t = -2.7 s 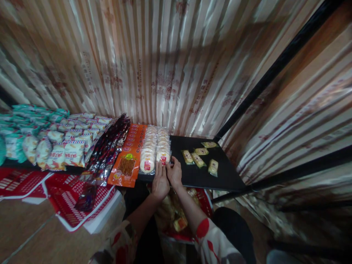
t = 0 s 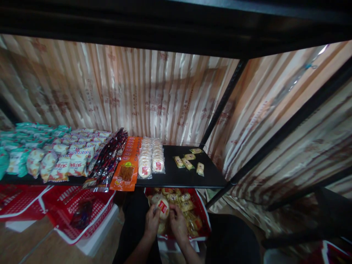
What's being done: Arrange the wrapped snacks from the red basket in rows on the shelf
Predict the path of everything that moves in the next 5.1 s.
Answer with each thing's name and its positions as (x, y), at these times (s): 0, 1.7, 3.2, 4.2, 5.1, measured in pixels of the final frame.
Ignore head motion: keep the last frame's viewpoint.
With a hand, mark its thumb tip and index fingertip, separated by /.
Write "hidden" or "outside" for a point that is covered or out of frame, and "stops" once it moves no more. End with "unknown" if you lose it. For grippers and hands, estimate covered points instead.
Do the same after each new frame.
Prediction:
round white rice cracker packet with red label: (163, 208) (163, 214) (164, 183) (159, 169) (159, 168)
left hand: (160, 207)/(160, 209) (160, 214)/(161, 214) (162, 187)/(161, 184) (162, 184)/(162, 174) (160, 185)/(160, 174)
right hand: (172, 211)/(169, 208) (170, 207)/(173, 204) (169, 182)/(169, 181) (165, 171)/(164, 167) (163, 170)/(163, 167)

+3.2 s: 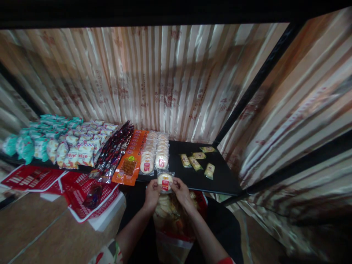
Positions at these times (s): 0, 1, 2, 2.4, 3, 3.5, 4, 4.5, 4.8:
round white rice cracker packet with red label: (165, 183) (162, 167) stops
round white rice cracker packet with red label: hidden hidden hidden hidden (161, 197) (162, 199) (164, 199) (172, 196) (171, 197)
left hand: (162, 186)/(161, 183) (162, 183)/(164, 172) (161, 183)/(162, 171) (163, 200)/(166, 201) (160, 206)/(158, 196) (158, 203)/(160, 199) (160, 202)/(163, 198) (165, 196)/(166, 189) (164, 194)/(165, 188)
right hand: (170, 183)/(170, 180) (168, 169)/(167, 165) (166, 168)/(167, 165) (175, 189)/(174, 187) (168, 199)/(164, 192) (165, 202)/(161, 194) (169, 201)/(165, 199) (177, 198)/(174, 195) (176, 197)/(174, 194)

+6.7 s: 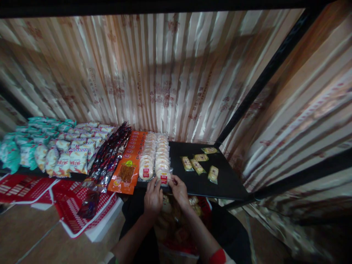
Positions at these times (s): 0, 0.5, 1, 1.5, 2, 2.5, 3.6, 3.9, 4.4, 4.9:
left hand: (159, 190)/(162, 180) (160, 192)/(162, 180) (159, 191)/(162, 179) (160, 190)/(162, 178) (164, 201)/(168, 198) (162, 211)/(164, 205) (167, 218)/(164, 213) (163, 216)/(164, 208) (163, 212)/(164, 203) (165, 214)/(165, 205)
right hand: (169, 180)/(168, 179) (168, 178)/(167, 175) (168, 176)/(168, 169) (166, 176)/(168, 167) (174, 195)/(171, 192) (170, 211)/(165, 203) (170, 219)/(164, 214) (170, 218)/(164, 212) (174, 211)/(169, 208) (177, 209)/(173, 208)

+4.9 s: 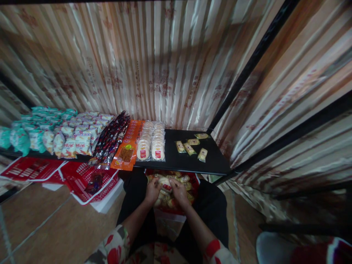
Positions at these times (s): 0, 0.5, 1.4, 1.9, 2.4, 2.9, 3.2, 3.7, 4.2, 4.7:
round white rice cracker packet with red label: (166, 183) (168, 183) (157, 169) (146, 162) (145, 158) (145, 156) (145, 156) (147, 153) stops
left hand: (160, 185)/(161, 179) (161, 186)/(161, 178) (151, 171)/(146, 160) (141, 163)/(137, 155) (142, 159)/(137, 150) (144, 160)/(139, 152) (144, 160)/(139, 151) (145, 158)/(142, 149) (145, 156)/(142, 147) (146, 160)/(145, 150)
right hand: (171, 180)/(167, 181) (174, 180)/(170, 180) (163, 168)/(162, 166) (151, 161)/(151, 161) (149, 158)/(150, 158) (151, 160)/(152, 155) (156, 152)/(157, 144) (156, 149)/(158, 142) stops

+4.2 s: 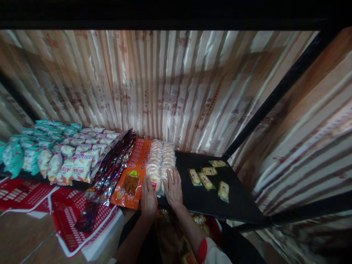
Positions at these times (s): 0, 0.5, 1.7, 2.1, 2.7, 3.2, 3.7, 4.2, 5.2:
round white rice cracker packet with red label: hidden hidden hidden (174, 241) (177, 235) (182, 235) (183, 235) (175, 221) (170, 197)
left hand: (153, 190)/(149, 177) (154, 195)/(152, 181) (172, 247)/(172, 235) (169, 247)/(174, 242) (175, 235)/(176, 230) (176, 230)/(178, 222) (175, 227)/(174, 223) (170, 221)/(167, 216) (166, 197)/(164, 185)
right hand: (166, 181)/(168, 171) (167, 184)/(171, 173) (177, 245)/(172, 234) (180, 247)/(173, 237) (182, 240)/(176, 231) (187, 230)/(181, 224) (186, 225)/(181, 222) (183, 216)/(179, 214) (176, 198)/(176, 198)

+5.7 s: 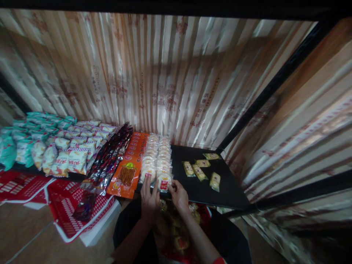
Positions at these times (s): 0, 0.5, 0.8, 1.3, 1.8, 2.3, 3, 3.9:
left hand: (157, 192)/(158, 181) (159, 185)/(155, 173) (161, 184)/(156, 172) (160, 184)/(156, 172) (160, 184)/(156, 172) (160, 183)/(156, 172) (160, 184)/(154, 173) (164, 188)/(167, 181)
right hand: (169, 184)/(169, 183) (169, 183)/(169, 181) (169, 182)/(169, 181) (172, 171)/(175, 165) (169, 172)/(171, 167) (164, 177)/(173, 166) (163, 176)/(173, 166) (175, 148)/(176, 144)

